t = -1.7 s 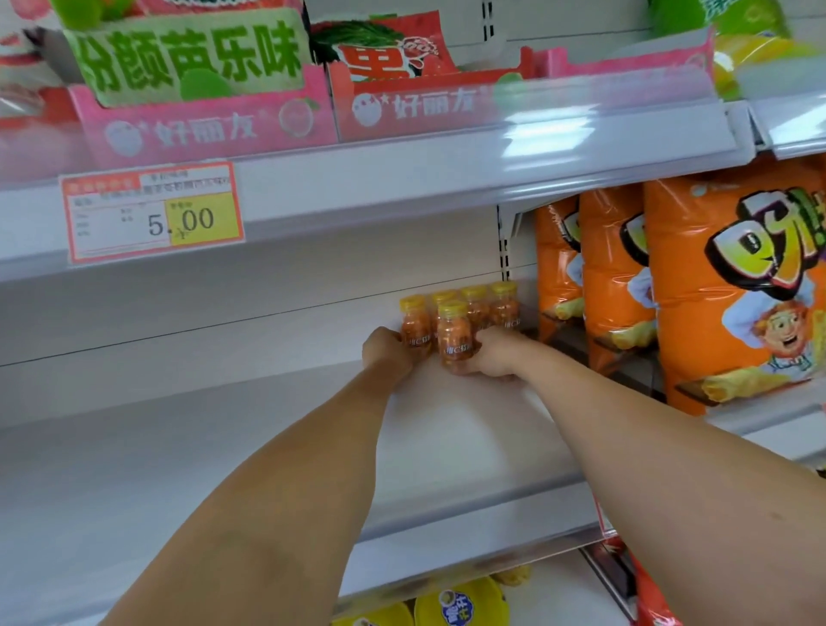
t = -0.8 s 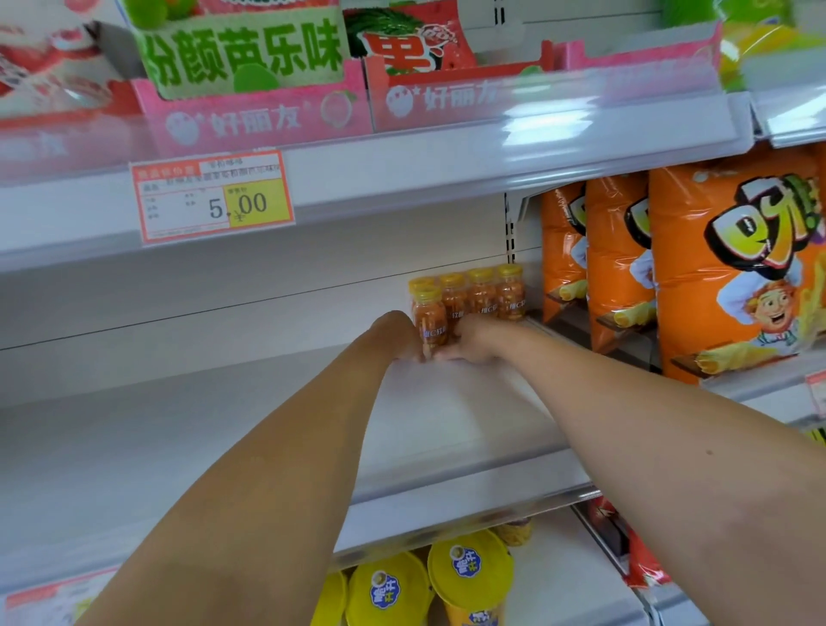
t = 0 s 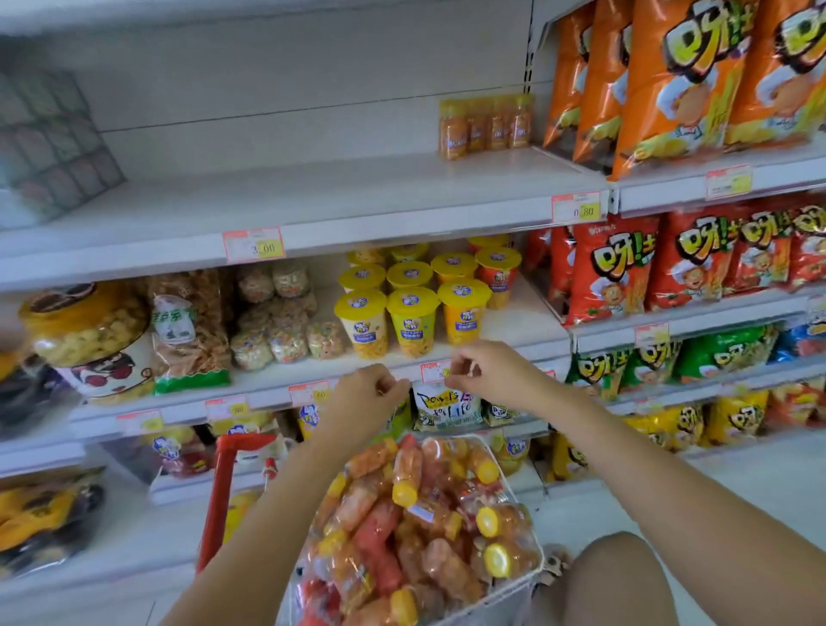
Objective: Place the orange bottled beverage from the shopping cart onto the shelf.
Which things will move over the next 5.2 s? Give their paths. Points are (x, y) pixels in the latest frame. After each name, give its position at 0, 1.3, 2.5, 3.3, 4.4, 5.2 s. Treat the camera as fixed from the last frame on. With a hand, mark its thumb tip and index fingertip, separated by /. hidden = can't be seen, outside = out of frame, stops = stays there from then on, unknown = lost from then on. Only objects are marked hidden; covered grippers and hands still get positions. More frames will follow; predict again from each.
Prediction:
orange bottle with yellow cap: hidden (384, 298) (464, 165) (464, 165) (483, 142) (476, 131)
orange bottle with yellow cap: hidden (484, 327) (512, 159) (509, 160) (507, 141) (502, 131)
left hand: (403, 381)/(390, 400) (375, 296)/(374, 269) (489, 151)/(478, 133) (479, 170)/(464, 150) (482, 142)/(470, 145) (486, 140)/(479, 151)
right hand: (442, 381)/(453, 375) (469, 343)/(474, 309) (510, 163)/(498, 111) (501, 175)/(510, 146) (509, 143)/(513, 141) (512, 136)/(513, 137)

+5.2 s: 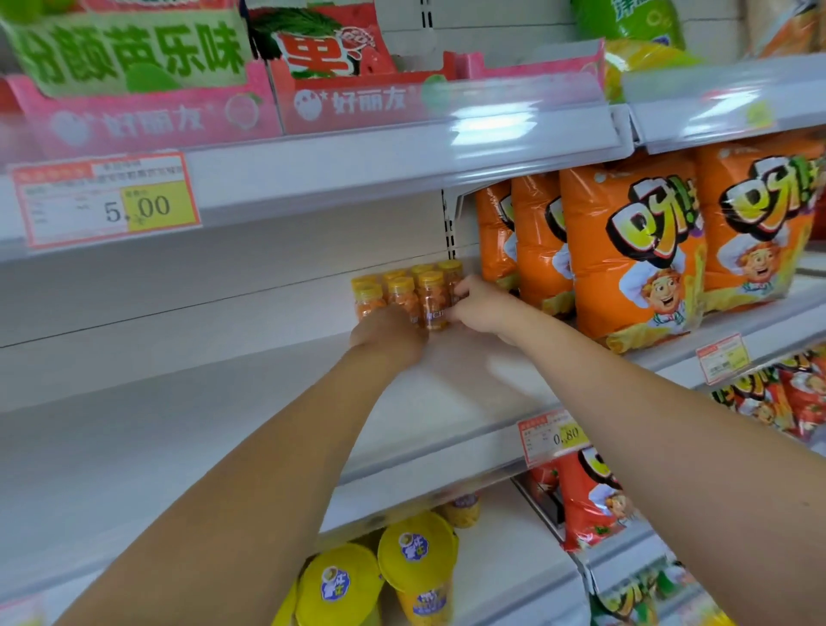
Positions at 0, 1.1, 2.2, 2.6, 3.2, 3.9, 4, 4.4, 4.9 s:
orange bottle with yellow cap: hidden outside (378, 428) (406, 339) (386, 337) (378, 328) stops
orange bottle with yellow cap: hidden outside (562, 454) (485, 340) (472, 313) (463, 293) stops
left hand: (414, 325)/(409, 334) outside (429, 480)/(398, 458) (421, 336)/(398, 304) (405, 352)/(383, 323) (388, 337)/(363, 313) stops
right hand: (447, 315)/(448, 315) outside (571, 470)/(556, 416) (469, 332)/(475, 325) (461, 309)/(479, 300) (470, 287)/(466, 259) (468, 282)/(466, 261) (463, 275)/(458, 269) (461, 290)/(467, 256)

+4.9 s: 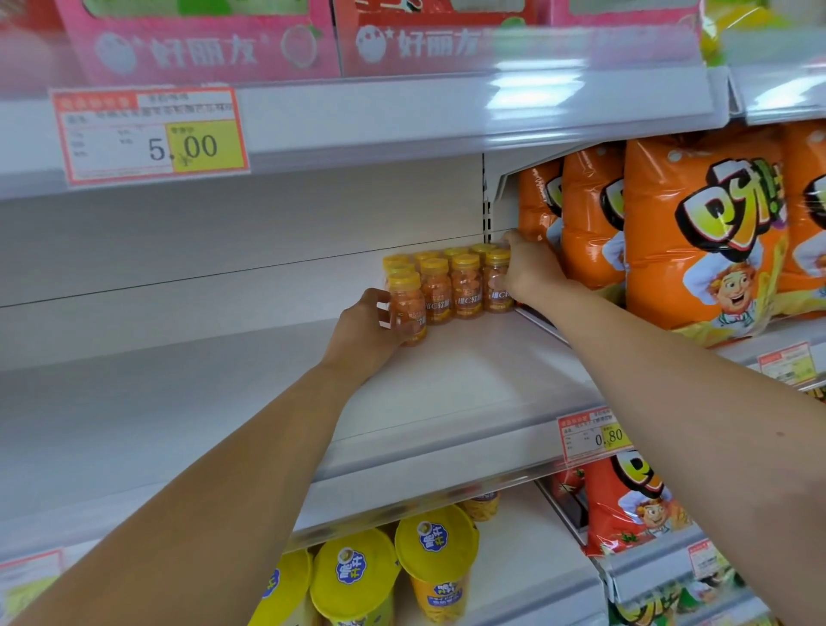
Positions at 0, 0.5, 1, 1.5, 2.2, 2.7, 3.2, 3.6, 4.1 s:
orange bottle with yellow cap: hidden hidden outside outside outside (423, 349) (460, 333) (457, 307) (450, 298)
orange bottle with yellow cap: hidden hidden hidden outside (533, 485) (511, 340) (495, 328) (488, 302) (481, 296)
left hand: (420, 320)/(395, 296) (401, 365)/(383, 388) outside outside (229, 519)/(252, 493) (453, 310)/(431, 297) (480, 369)/(447, 356) (469, 322)/(442, 321) (440, 317)/(438, 315)
right hand: (497, 276)/(504, 240) (451, 399)/(488, 410) outside outside (508, 464)/(509, 435) (469, 340)/(503, 316) (477, 358)/(488, 342) (489, 322)/(494, 318) (488, 310)/(489, 311)

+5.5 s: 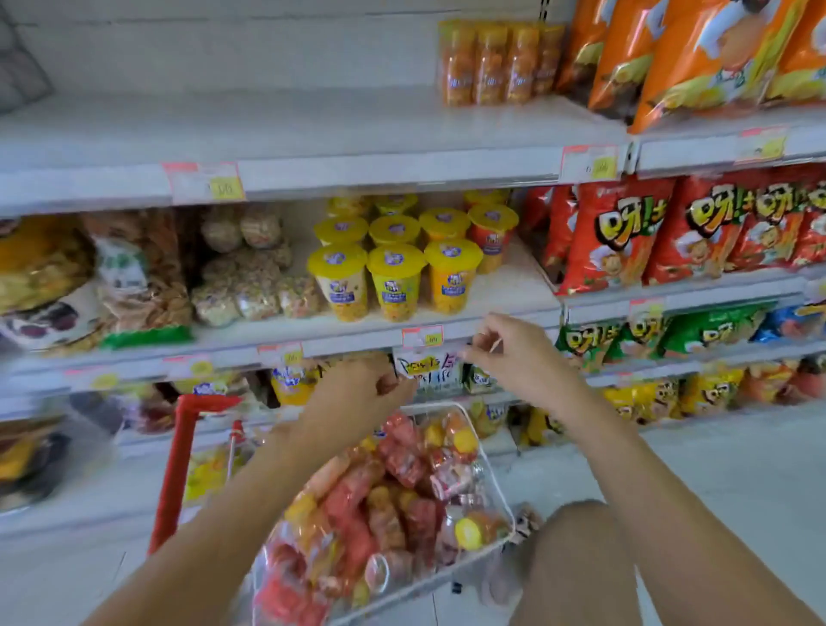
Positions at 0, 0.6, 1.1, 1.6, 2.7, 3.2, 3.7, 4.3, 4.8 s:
orange bottle with yellow cap: hidden (380, 522) (397, 515) (394, 501) (460, 97) (449, 94) (450, 90) (459, 88) (464, 79)
orange bottle with yellow cap: (467, 530) (456, 542) (485, 500) (497, 462) (586, 101) (554, 83) (554, 78) (552, 79) (550, 73)
left hand: (417, 381)/(379, 398) (381, 569)/(375, 562) (394, 525)/(387, 522) (397, 515)/(383, 510) (487, 75)/(458, 73) (467, 81)/(434, 76) (465, 105)/(436, 92) (473, 100)/(453, 109) (464, 96)/(439, 114)
right hand: (458, 347)/(478, 354) (479, 545)/(455, 510) (472, 487)/(476, 474) (501, 444)/(492, 441) (588, 81)/(591, 69) (539, 66)/(556, 70) (573, 44)/(567, 36) (556, 60)/(567, 22) (531, 68)/(541, 49)

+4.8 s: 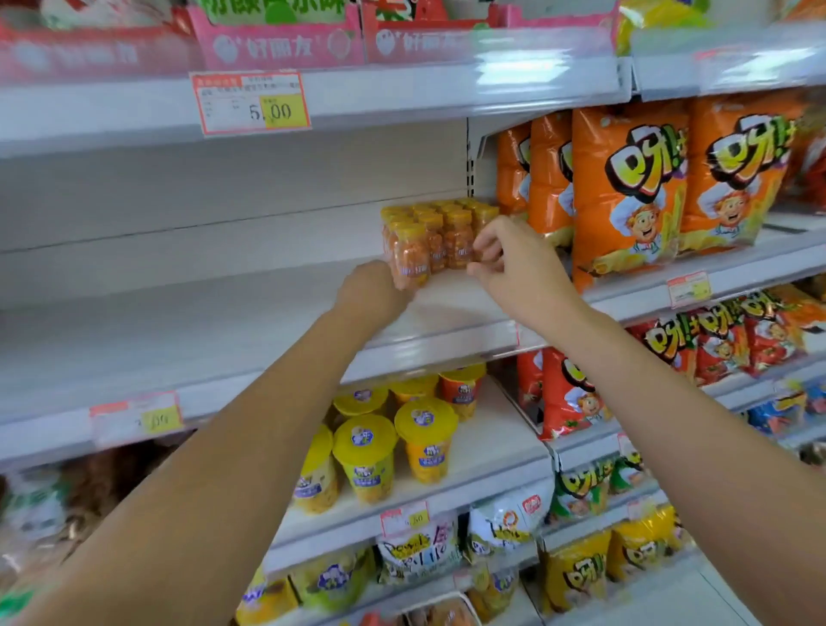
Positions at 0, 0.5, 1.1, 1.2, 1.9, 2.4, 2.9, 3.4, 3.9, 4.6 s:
orange bottle with yellow cap: hidden hidden outside outside (375, 350) (418, 267) (424, 276) (449, 259) (444, 251) (442, 253)
orange bottle with yellow cap: hidden outside outside outside (526, 312) (485, 255) (478, 265) (481, 253) (474, 247) (473, 249)
left hand: (412, 283)/(391, 298) outside outside outside (397, 390)/(359, 348) (440, 291)/(415, 281) (440, 304)/(419, 311) (461, 280)/(437, 266) (452, 262)/(436, 261) (432, 280)/(420, 275)
right hand: (470, 264)/(475, 247) (433, 581)/(442, 557) outside/(471, 625) outside/(476, 623) (536, 304)/(540, 262) (478, 249)/(461, 227) (461, 295)/(469, 262) (470, 268)/(475, 261) (471, 267)/(488, 251) (475, 268)/(486, 258)

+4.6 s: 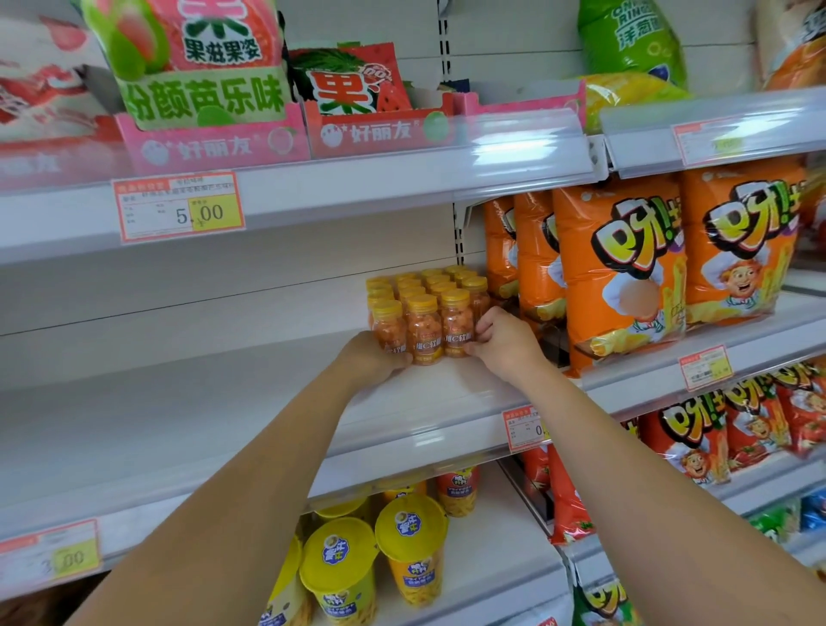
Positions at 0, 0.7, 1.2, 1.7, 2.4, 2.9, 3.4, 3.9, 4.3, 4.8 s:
orange bottle with yellow cap: hidden hidden hidden outside outside (268, 561) (388, 352) (391, 351) (395, 349) (398, 347)
orange bottle with yellow cap: hidden hidden hidden outside outside (398, 606) (510, 330) (496, 321) (490, 319) (487, 316)
left hand: (413, 358)/(403, 351) (408, 363)/(393, 362) outside outside outside (283, 588)/(256, 561) (399, 350)/(377, 353) (408, 369)/(383, 350) (414, 371)/(399, 355) (416, 371)/(399, 356)
right hand: (462, 343)/(474, 331) (470, 338)/(478, 328) (399, 607)/(415, 603) outside outside (397, 594)/(373, 589) (482, 339)/(514, 325) (483, 328)/(494, 282) (479, 319)/(485, 285) (475, 318)/(488, 285)

